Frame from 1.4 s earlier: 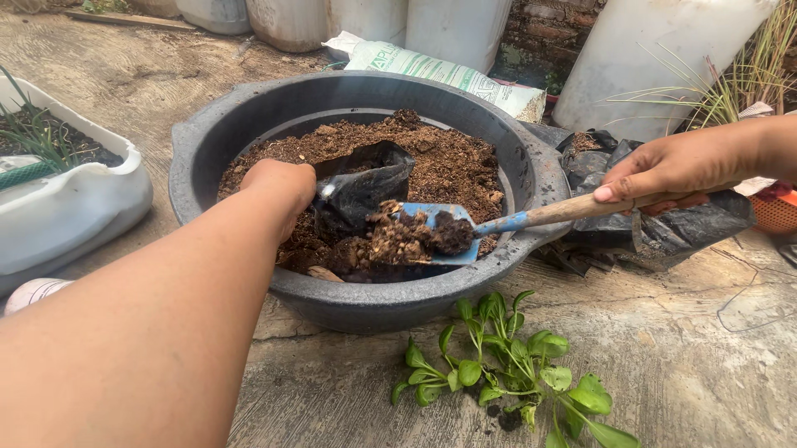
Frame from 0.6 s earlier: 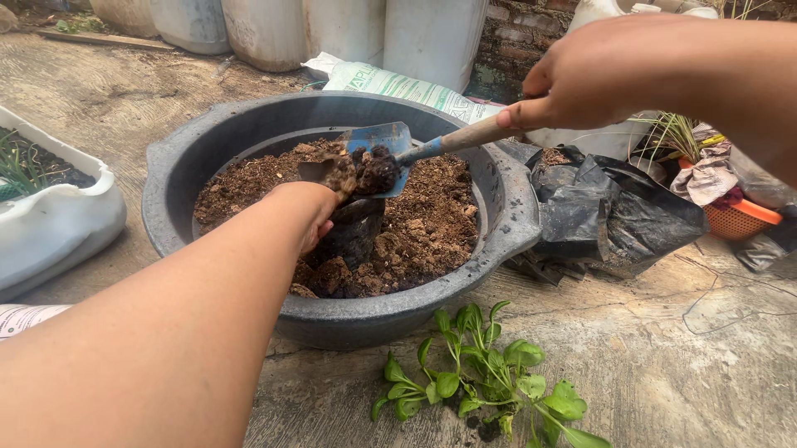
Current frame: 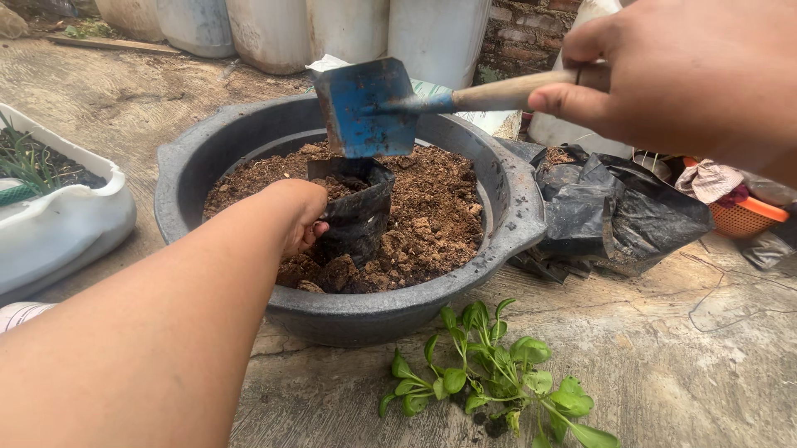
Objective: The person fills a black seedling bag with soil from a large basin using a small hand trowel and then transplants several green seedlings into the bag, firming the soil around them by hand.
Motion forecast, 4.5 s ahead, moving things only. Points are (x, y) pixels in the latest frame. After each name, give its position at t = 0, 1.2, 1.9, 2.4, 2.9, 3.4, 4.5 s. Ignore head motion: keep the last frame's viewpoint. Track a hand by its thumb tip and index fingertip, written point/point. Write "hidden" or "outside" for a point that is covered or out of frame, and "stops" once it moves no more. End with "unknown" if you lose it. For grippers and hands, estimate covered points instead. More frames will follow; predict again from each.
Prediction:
blue hand trowel with wooden handle: (438, 102) (453, 124) (441, 170) (435, 193) (435, 193) (435, 193) (480, 197)
black seedling bag: (352, 209) (349, 211) (360, 211) (359, 190) (356, 188) (366, 206) (357, 211)
left hand: (310, 202)/(320, 216) (311, 192)/(316, 224) (320, 211)/(320, 221) (297, 161)/(293, 157) (296, 157)/(292, 153) (321, 228)/(330, 212) (285, 240)/(289, 235)
right hand: (533, 110)/(588, 94) (529, 148)/(565, 136) (393, 176)/(415, 197) (399, 146)/(411, 164) (391, 140)/(400, 159) (438, 158)/(458, 154) (518, 195)/(553, 189)

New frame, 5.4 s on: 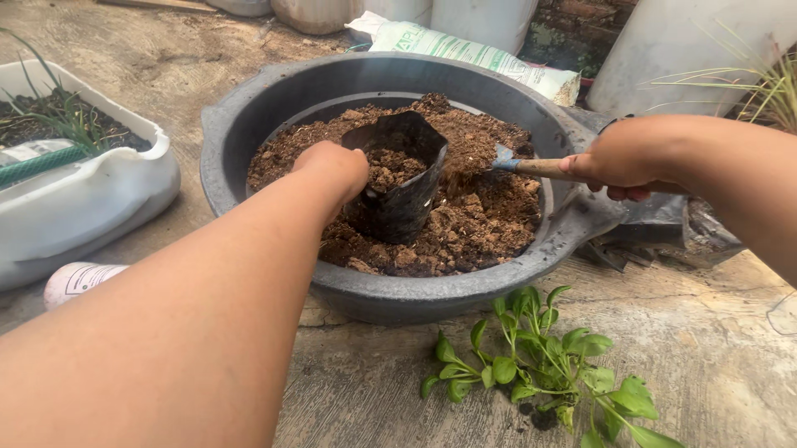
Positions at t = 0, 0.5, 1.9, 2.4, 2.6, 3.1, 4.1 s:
blue hand trowel with wooden handle: (513, 165) (513, 129) (512, 106) (463, 102) (511, 94) (514, 80) (507, 109)
left hand: (352, 165)/(342, 182) (356, 174)/(350, 181) (367, 157)/(371, 150) (341, 150)/(307, 139) (341, 146)/(315, 146) (343, 151)/(328, 160) (369, 168)/(379, 181)
right hand: (562, 167)/(603, 193) (595, 156)/(633, 175) (597, 156)/(645, 133) (555, 148)/(596, 132) (640, 139)/(690, 99) (619, 122)/(662, 96) (596, 156)/(621, 125)

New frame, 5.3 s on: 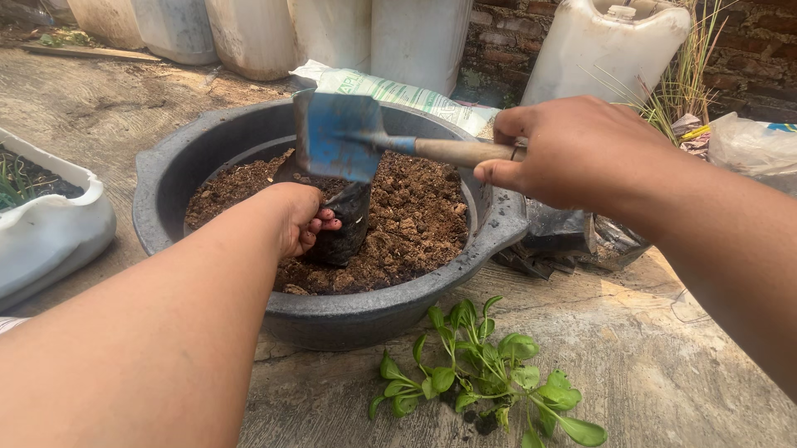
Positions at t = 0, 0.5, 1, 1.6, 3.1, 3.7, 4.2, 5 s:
blue hand trowel with wooden handle: (406, 146) (444, 155) (446, 204) stops
black seedling bag: (334, 217) (327, 209) (327, 201) (348, 213) stops
green leafy seedling: (502, 366) (502, 366) (502, 366) (519, 375) (551, 374) (575, 326) (579, 161) (313, 100)
green seedling with broad leaves: (552, 407) (552, 407) (552, 407) (563, 427) (582, 419) (589, 405) (514, 354) (514, 354)
left hand: (317, 204)/(325, 211) (293, 171)/(265, 171) (351, 197)/(332, 199) (364, 189)/(337, 161) (356, 184)/(335, 155) (386, 153)/(364, 147) (460, 115)/(450, 141) (325, 117)/(308, 113)
right hand: (477, 181)/(499, 156) (495, 188)/(529, 176) (580, 261)/(577, 275) (545, 382)/(538, 357) (573, 374)/(572, 376) (594, 317)/(584, 330) (596, 155)/(592, 169) (362, 101)/(360, 100)

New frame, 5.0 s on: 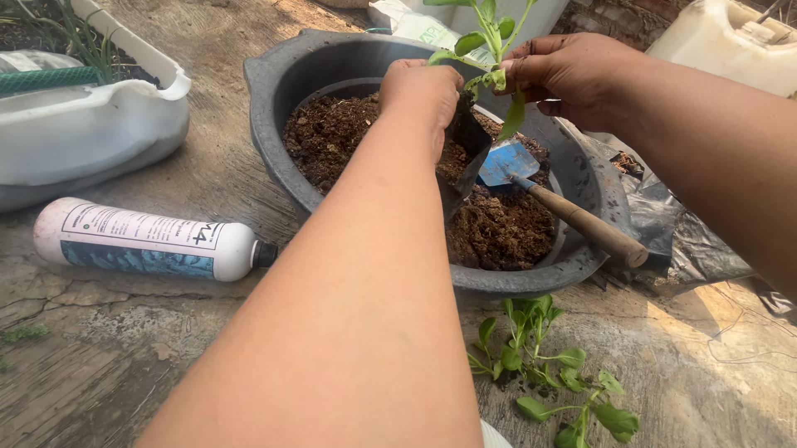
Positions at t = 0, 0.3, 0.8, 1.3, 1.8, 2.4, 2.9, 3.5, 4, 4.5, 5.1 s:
green leafy seedling: (492, 60) (453, 80) (449, 121) (443, 113) (440, 106) (432, 96) (425, 86) (437, 75) (440, 77) stops
small sprig with two leaves: hidden hidden hidden hidden hidden hidden hidden hidden hidden (472, 116) (544, 124)
left hand: (459, 79)/(435, 68) (436, 102)/(419, 89) (411, 143)/(405, 126) (433, 133)/(416, 118) (442, 125)/(426, 118) (441, 96)/(416, 116) (436, 81)/(431, 96) (451, 87)/(443, 92) (451, 90)/(442, 101) (463, 93)/(452, 107) (461, 105)/(448, 123)
right hand: (508, 72)/(503, 70) (466, 96)/(466, 93) (461, 145)/(451, 129) (457, 154)/(442, 129) (453, 149)/(442, 125) (453, 139)/(451, 112) (468, 115)/(475, 109) (471, 98)/(478, 99) (476, 93)/(479, 82) (467, 102)/(473, 97) (533, 125)/(528, 126)

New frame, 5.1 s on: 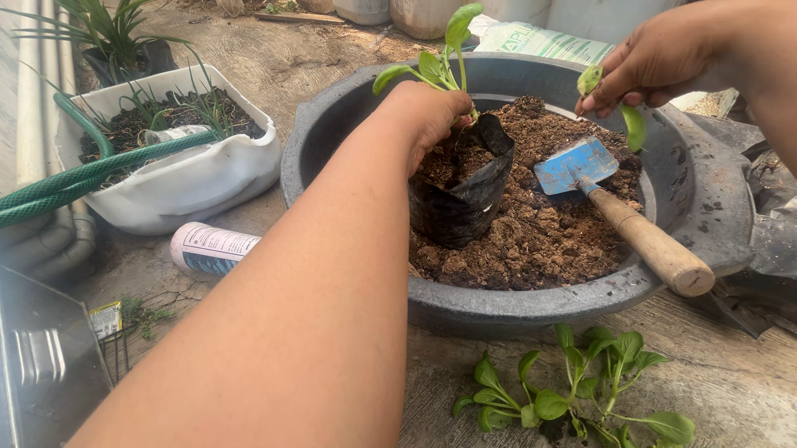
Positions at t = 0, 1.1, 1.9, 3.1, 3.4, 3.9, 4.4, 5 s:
green leafy seedling: (446, 75) (448, 76) (433, 80) (436, 68) (436, 61) (440, 67) (434, 69) (441, 69)
small sprig with two leaves: (613, 102) hidden (563, 143) stops
left hand: (470, 103)/(467, 124) (480, 100)/(473, 119) (447, 73)/(458, 111) (439, 71)/(457, 87) (447, 69)/(468, 85) (446, 75)/(460, 91) (443, 70)/(458, 90) (449, 76)/(470, 95)
right hand: (593, 106)/(592, 108) (485, 101)/(489, 116) (489, 96)/(486, 85) (467, 107)/(481, 91) (481, 91)/(488, 88) (472, 96)/(488, 85) (467, 95)/(478, 92) (477, 98)/(489, 86)

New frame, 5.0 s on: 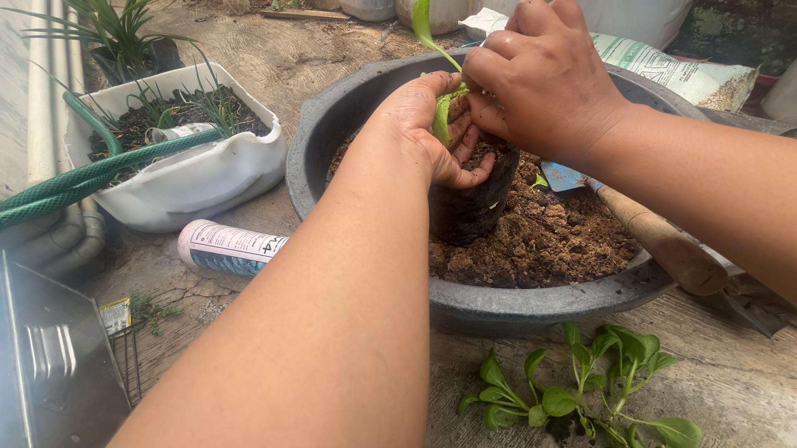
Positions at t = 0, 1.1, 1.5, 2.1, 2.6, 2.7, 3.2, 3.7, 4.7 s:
blue hand trowel with wooden handle: (610, 199) (610, 199) (610, 199) (610, 199) (630, 202) (648, 179) (626, 47) (565, 77) (570, 175)
green leafy seedling: (446, 65) (450, 77) (442, 72) (447, 53) (443, 99) (448, 99) (448, 83) (430, 106) (432, 119)
left hand: (454, 72)/(476, 91) (495, 91)/(491, 109) (475, 108)/(461, 102) (479, 87)/(476, 89) (458, 143)/(454, 135) (454, 143)/(449, 135) (467, 117)/(460, 118) (449, 140)/(439, 137) (447, 162)/(434, 131)
right hand: (482, 93)/(494, 81) (491, 90)/(490, 102) (593, 78)/(606, 78) (610, 128)/(636, 142) (597, 210)/(646, 217) (617, 183)/(660, 198) (682, 64)/(723, 45) (616, 90)/(629, 68) (578, 177)/(595, 198)

